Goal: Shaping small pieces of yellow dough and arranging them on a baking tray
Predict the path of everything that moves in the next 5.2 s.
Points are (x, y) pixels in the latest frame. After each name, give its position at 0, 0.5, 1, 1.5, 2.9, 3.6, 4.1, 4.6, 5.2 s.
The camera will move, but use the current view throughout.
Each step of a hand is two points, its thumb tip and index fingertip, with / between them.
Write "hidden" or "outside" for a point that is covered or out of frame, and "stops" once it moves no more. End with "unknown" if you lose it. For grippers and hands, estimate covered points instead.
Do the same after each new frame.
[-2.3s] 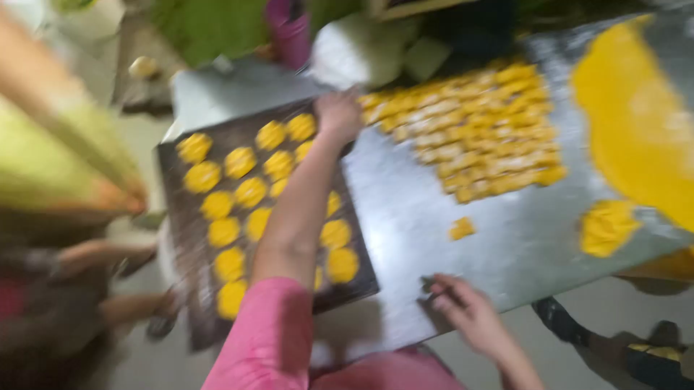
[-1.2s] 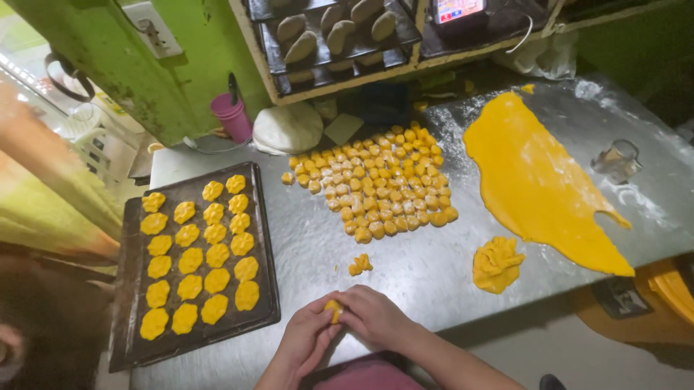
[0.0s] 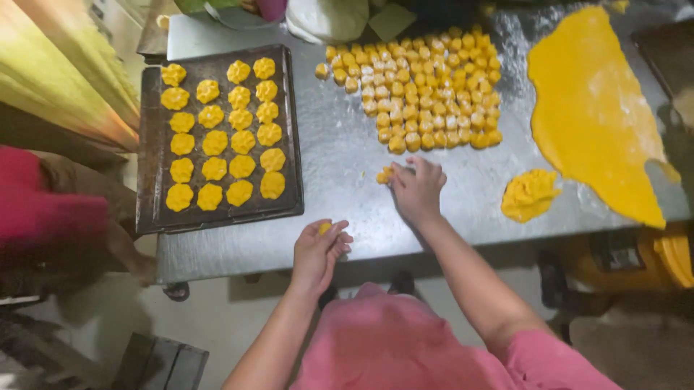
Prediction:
small yellow dough piece: (324, 229) (361, 233) (357, 255) (353, 278) (339, 231) (261, 196) (231, 167) (234, 158) (209, 65)
left hand: (337, 228)/(329, 222) (368, 242)/(348, 213) (358, 257)/(357, 209) (351, 274)/(360, 229) (344, 241)/(337, 222) (265, 207)/(265, 187) (232, 173)/(236, 158) (225, 159)/(227, 150) (212, 70)/(209, 61)
right hand: (393, 177)/(393, 168) (362, 247)/(361, 228) (331, 256)/(342, 247) (317, 280)/(323, 260) (359, 239)/(348, 226) (265, 198)/(264, 198) (240, 175)/(240, 166) (238, 169)/(242, 165) (296, 177)/(306, 166)

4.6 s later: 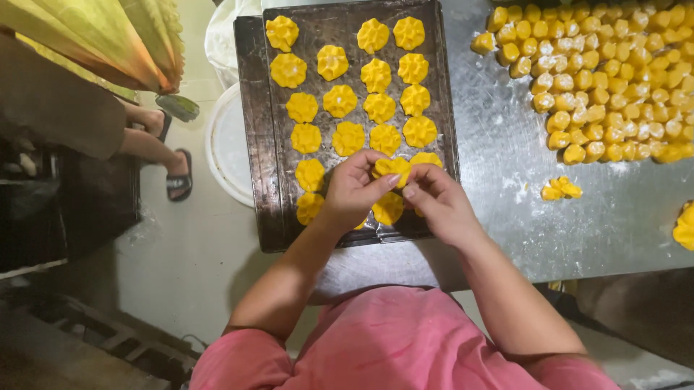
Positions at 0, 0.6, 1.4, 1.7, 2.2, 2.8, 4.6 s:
dark baking tray of flower-shaped dough: (360, 119) (360, 119) (359, 136) (361, 138) (350, 145) (375, 142) hidden
small yellow dough piece: (393, 170) (331, 22) (326, 30) (326, 30) (326, 30) (326, 30) hidden
left hand: (394, 178)/(390, 162) (337, 31)/(331, 16) (288, 225)/(285, 221) (281, 228)/(271, 221) (255, 215)/(256, 225) (286, 217)/(284, 217) outside
right hand: (406, 189)/(404, 180) (464, 194)/(468, 177) (463, 209)/(466, 216) (452, 216)/(453, 219) (453, 235)/(466, 249) (459, 240)/(454, 237) outside

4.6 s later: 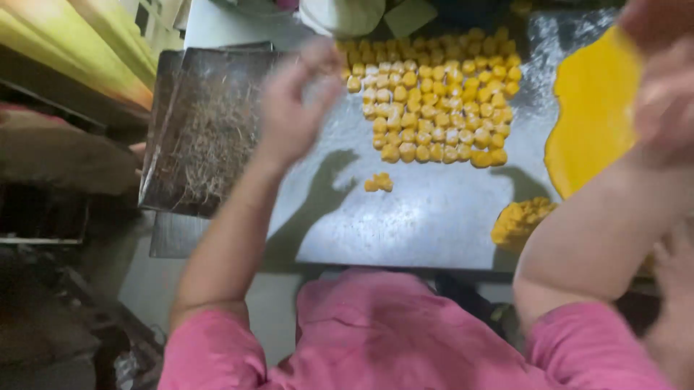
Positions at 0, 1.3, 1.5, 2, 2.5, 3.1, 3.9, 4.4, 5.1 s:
small yellow dough piece: hidden (332, 209) (327, 215) (345, 219) (325, 219) (267, 212) (290, 224) (281, 226) (240, 196)
left hand: (340, 77)/(340, 54) (328, 220)/(339, 203) (323, 226)/(336, 207) (348, 228)/(351, 198) (331, 229)/(329, 209) (273, 224)/(279, 205) (296, 235)/(302, 212) (291, 236)/(286, 213) (248, 207)/(248, 191)
right hand: outside (339, 223)/(343, 213) (337, 226)/(339, 219) (358, 222)/(357, 221) (335, 229)/(335, 217) (287, 227)/(288, 213) (306, 235)/(308, 218) (302, 237)/(301, 224) (247, 203)/(250, 200)

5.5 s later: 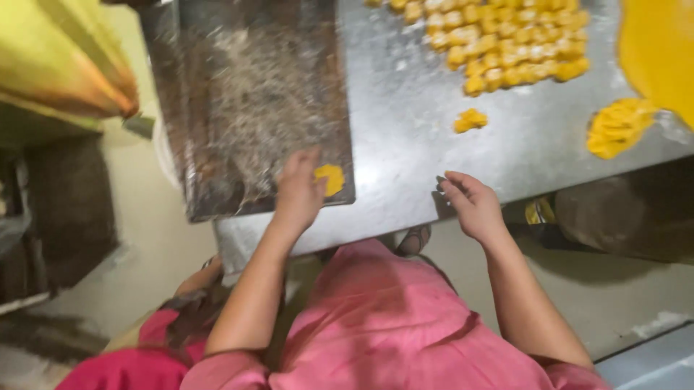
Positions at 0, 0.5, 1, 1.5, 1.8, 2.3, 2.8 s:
small yellow dough piece: hidden (473, 84) (473, 84) (472, 92) (475, 121) (487, 141) (501, 142)
small clump of yellow dough scraps: (470, 120) (460, 121) (492, 134) (550, 135) (535, 153) (517, 144) (530, 144)
left hand: (324, 178)/(318, 152) (455, 158)/(452, 138) (484, 141)/(474, 125) (472, 100)/(471, 86) (490, 130)/(472, 110) (492, 153)/(494, 128) (516, 145)/(510, 134)
right hand: (446, 187)/(448, 176) (450, 133)/(463, 109) (476, 140)/(482, 131) (543, 115)/(548, 119) (534, 124)/(530, 140) (491, 144)/(489, 136) (515, 136)/(513, 134)

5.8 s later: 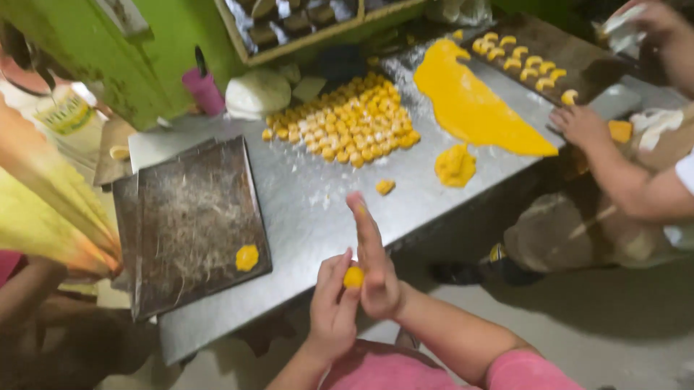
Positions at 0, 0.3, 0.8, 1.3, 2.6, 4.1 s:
small yellow dough piece: (354, 277) (328, 294) (349, 243) (359, 218) (248, 232) (233, 244)
left hand: (353, 289)/(347, 256) (331, 300)/(324, 278) (354, 248)/(347, 231) (363, 217)/(351, 208) (248, 239)/(246, 222) (313, 159)/(305, 161)
right hand: (375, 281)/(359, 212) (337, 308)/(333, 288) (366, 245)/(359, 229) (370, 221)/(365, 210) (247, 232)/(249, 231) (360, 186)/(353, 181)

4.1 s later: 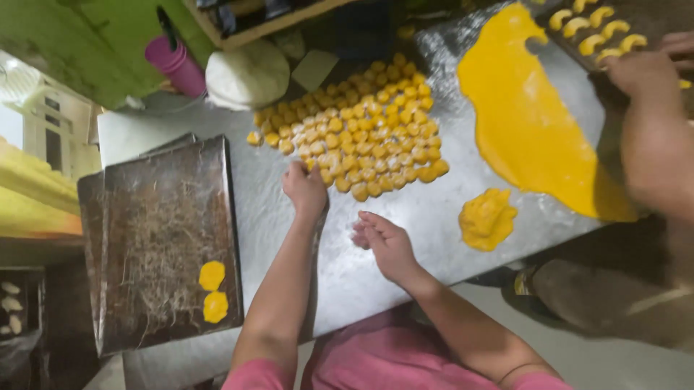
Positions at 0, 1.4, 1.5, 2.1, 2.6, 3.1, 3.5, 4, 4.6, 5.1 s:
small yellow dough piece: (309, 166) (308, 288) (310, 282) (320, 265) (294, 277) (248, 281) (260, 271) (272, 266) (211, 243) (224, 244)
left hand: (315, 167)/(305, 169) (314, 300)/(319, 282) (316, 294)/(317, 280) (326, 275)/(318, 261) (304, 284)/(298, 270) (254, 294)/(253, 268) (265, 283)/(263, 263) (278, 270)/(267, 259) (216, 244)/(205, 231) (209, 237)/(207, 227)
right hand: (363, 228)/(357, 219) (320, 293)/(320, 294) (324, 295)/(323, 282) (324, 275)/(329, 272) (309, 277)/(310, 280) (264, 289)/(260, 276) (279, 271)/(275, 267) (287, 264)/(284, 259) (282, 269)/(289, 233) (369, 302)/(371, 272)

